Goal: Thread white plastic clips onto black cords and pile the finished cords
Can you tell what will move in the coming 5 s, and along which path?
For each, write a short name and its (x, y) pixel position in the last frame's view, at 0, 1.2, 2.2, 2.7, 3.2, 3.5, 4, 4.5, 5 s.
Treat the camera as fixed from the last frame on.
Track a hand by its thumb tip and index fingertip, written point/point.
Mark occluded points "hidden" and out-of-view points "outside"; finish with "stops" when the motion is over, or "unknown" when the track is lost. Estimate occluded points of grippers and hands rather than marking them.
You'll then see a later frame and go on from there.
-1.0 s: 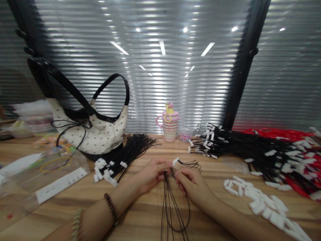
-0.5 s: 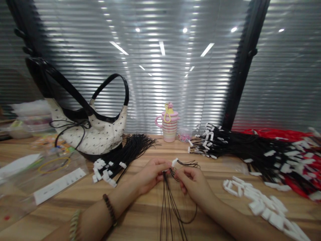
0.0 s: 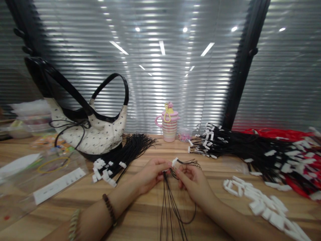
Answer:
black cord bundle with white clip: (170, 175) (170, 177) (171, 179) (169, 174) (168, 175) (169, 176) (166, 171) (180, 183) (174, 181)
left hand: (174, 165)/(175, 168) (175, 166)/(174, 171) (176, 170)/(176, 178) (172, 164)/(173, 167) (173, 164)/(173, 168) (173, 164)/(173, 168) (169, 158)/(169, 161) (186, 177)/(185, 185) (181, 174)/(179, 181)
right hand: (175, 169)/(178, 175) (176, 169)/(178, 179) (176, 171)/(177, 181) (179, 170)/(180, 173) (172, 188)/(172, 192) (173, 181)/(174, 192) (172, 185)/(176, 196) (188, 161)/(179, 163) (183, 162)/(184, 167)

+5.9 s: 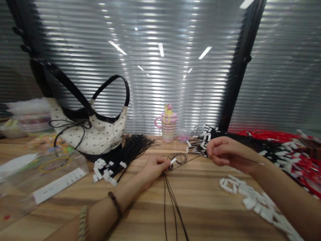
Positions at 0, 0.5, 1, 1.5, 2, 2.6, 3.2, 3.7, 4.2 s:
right hand: (212, 153)/(209, 157) (188, 160)/(188, 166) (182, 173)/(184, 183) (182, 174)/(182, 183) (182, 175)/(182, 184) (178, 173)/(179, 177) (179, 173)/(178, 179) (179, 172)/(178, 179) (179, 173)/(180, 176)

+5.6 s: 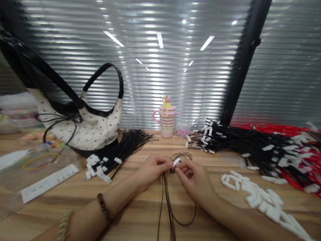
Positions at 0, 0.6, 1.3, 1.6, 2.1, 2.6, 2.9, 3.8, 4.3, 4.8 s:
black cord bundle with white clip: (170, 172) (160, 156) (170, 172) (168, 166) stops
left hand: (175, 163)/(174, 170) (161, 145)/(161, 147) (178, 166)/(176, 172) (175, 159)/(172, 166) (175, 159)/(174, 167) (175, 159)/(174, 167) (176, 159)/(175, 166) (172, 157)/(173, 163) stops
right hand: (178, 170)/(177, 172) (176, 167)/(176, 170) (189, 156)/(186, 147) (173, 178)/(169, 181) (169, 176)/(165, 182) (169, 174)/(167, 182) (168, 176)/(166, 181) (200, 154)/(195, 154) (219, 123)/(213, 123) (176, 171)/(181, 177)

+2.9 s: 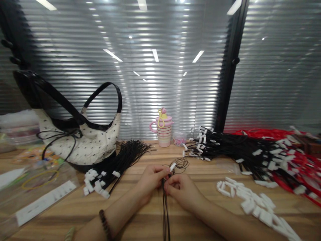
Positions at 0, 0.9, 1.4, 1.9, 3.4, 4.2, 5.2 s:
right hand: (166, 186)/(165, 192) (194, 163)/(190, 163) (209, 133)/(204, 133) (173, 181)/(178, 187) (178, 181)/(179, 187) (178, 180)/(181, 190) (179, 182)/(176, 186)

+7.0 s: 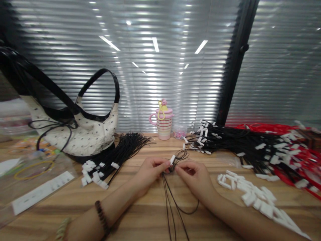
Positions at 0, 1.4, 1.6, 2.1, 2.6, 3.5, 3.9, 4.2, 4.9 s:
right hand: (177, 168)/(175, 170) (179, 168)/(179, 174) (180, 169)/(179, 175) (180, 170)/(181, 177) (180, 171)/(181, 178) (179, 173)/(179, 179) (179, 173)/(180, 178) stops

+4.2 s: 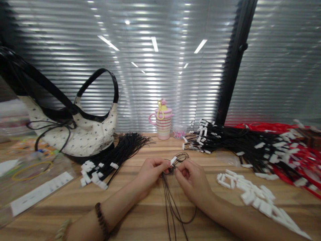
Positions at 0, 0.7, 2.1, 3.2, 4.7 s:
left hand: (173, 163)/(173, 169) (173, 162)/(171, 170) (175, 168)/(174, 176) (172, 162)/(172, 169) (172, 162)/(172, 167)

